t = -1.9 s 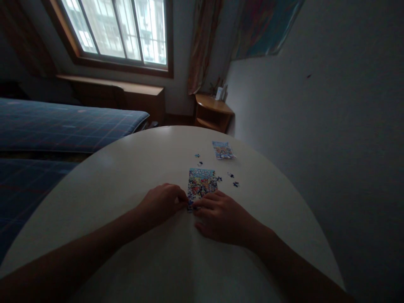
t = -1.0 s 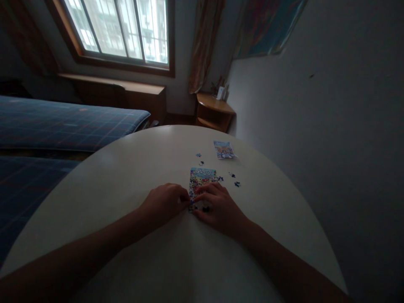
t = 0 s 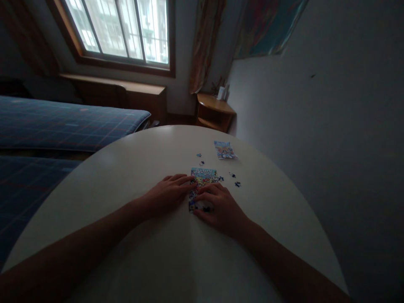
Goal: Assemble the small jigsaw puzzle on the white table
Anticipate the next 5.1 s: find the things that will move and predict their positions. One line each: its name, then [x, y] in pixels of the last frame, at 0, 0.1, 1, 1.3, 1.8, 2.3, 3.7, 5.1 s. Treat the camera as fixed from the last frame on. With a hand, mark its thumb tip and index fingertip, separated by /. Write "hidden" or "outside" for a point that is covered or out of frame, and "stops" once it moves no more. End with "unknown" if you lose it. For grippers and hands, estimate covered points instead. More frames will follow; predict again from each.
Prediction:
left hand: [185, 192]/[197, 187] [187, 194]/[197, 189] [188, 199]/[196, 197] [188, 200]/[195, 197] [189, 200]/[196, 196] [187, 198]/[196, 189] [194, 203]/[197, 186] [193, 207]/[199, 186]
right hand: [196, 212]/[194, 202] [195, 212]/[194, 203] [195, 211]/[194, 202] [195, 212]/[194, 204] [195, 211]/[193, 209] [240, 180]/[241, 180] [233, 186]/[235, 184] [218, 170]/[216, 169]

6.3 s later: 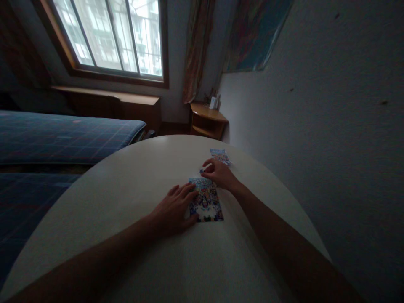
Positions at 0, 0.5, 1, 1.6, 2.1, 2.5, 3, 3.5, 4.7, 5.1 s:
light blue jigsaw piece: [201, 171] [211, 192] [204, 204] [205, 211] stops
dark blue multicolored jigsaw piece: hidden hidden [234, 187] [234, 187] [234, 187] [234, 187] [234, 187] [234, 188] [229, 195] [219, 192]
right hand: [202, 175]/[201, 168] [210, 194]/[207, 191] [208, 209]/[204, 207] [208, 215]/[207, 214] [210, 212]/[209, 213] [225, 188]/[223, 187] [227, 188]/[224, 180] [234, 190]/[232, 186] [231, 198]/[230, 196] [220, 197]/[215, 193]

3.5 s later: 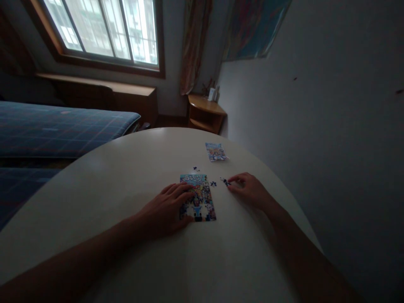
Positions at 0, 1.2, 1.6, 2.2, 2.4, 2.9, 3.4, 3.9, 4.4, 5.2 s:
dark blue multicolored jigsaw piece: [229, 184] [223, 192] [211, 189] [207, 196] [206, 198] [203, 200] [206, 199] [205, 196] [202, 195] [196, 200]
left hand: [188, 217]/[196, 195] [188, 217]/[197, 195] [188, 216]/[197, 195] [189, 217]/[197, 196] [189, 216]/[197, 195] [189, 217]/[197, 196] [189, 217]/[197, 195] [188, 217]/[197, 195] [189, 216]/[197, 195] [191, 201]/[191, 200]
right hand: [230, 186]/[228, 182] [226, 195]/[225, 192] [213, 194]/[209, 190] [208, 198]/[204, 196] [206, 201]/[206, 200] [207, 203]/[201, 200] [210, 199]/[203, 199] [208, 198]/[202, 197] [205, 203]/[201, 196] [198, 211]/[193, 195]

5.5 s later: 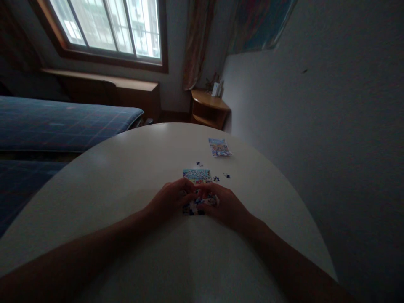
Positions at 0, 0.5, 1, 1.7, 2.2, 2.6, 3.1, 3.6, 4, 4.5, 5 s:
navy and white jigsaw piece: [199, 163] [199, 163] [199, 163] [199, 163] [199, 163] [199, 163] [199, 163] [199, 164] [199, 164] [207, 188] [207, 190]
left hand: [194, 194]/[192, 194] [193, 198]/[197, 198] [193, 198]/[197, 200] [192, 195]/[194, 196] [187, 191]/[194, 186] stops
right hand: [200, 205]/[195, 188] [204, 200]/[199, 194] [204, 203]/[198, 198] [203, 204]/[199, 200] [200, 211]/[193, 207] [199, 214]/[192, 203] [206, 173]/[205, 172] [201, 166]/[202, 167] [201, 166]/[200, 164] [208, 191]/[206, 191] [209, 193]/[205, 193]

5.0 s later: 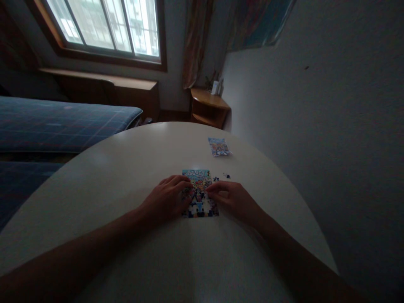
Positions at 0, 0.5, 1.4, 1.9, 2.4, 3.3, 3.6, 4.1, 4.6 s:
navy and white jigsaw piece: [206, 190] [200, 197] [195, 208] [195, 209] hidden hidden hidden hidden hidden
white and navy jigsaw piece: [227, 175] [227, 175] [227, 175] [227, 175] [227, 176] [223, 180] [214, 187] [205, 203] [206, 206]
left hand: [190, 196]/[193, 188] [192, 198]/[197, 199] [191, 203]/[191, 205] [190, 201]/[194, 200] [190, 204]/[197, 189] [190, 205]/[196, 186] [190, 204]/[197, 187] stops
right hand: [209, 193]/[205, 193] [203, 200]/[200, 200] [200, 206]/[197, 206] [209, 193]/[206, 193] [228, 179]/[227, 176] [226, 184]/[225, 181] [216, 188]/[214, 189] [209, 205]/[205, 205] [208, 204]/[205, 206]

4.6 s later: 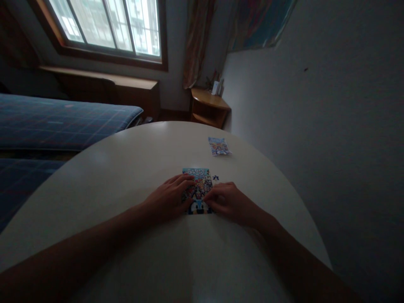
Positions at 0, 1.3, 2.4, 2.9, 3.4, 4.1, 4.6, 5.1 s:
dark blue patterned jigsaw piece: [216, 178] [216, 178] [208, 186] [208, 189] [205, 192] stops
right hand: [208, 202]/[205, 204] [216, 181]/[217, 178] [211, 188]/[208, 189] [209, 192]/[206, 192] [209, 195]/[204, 193] stops

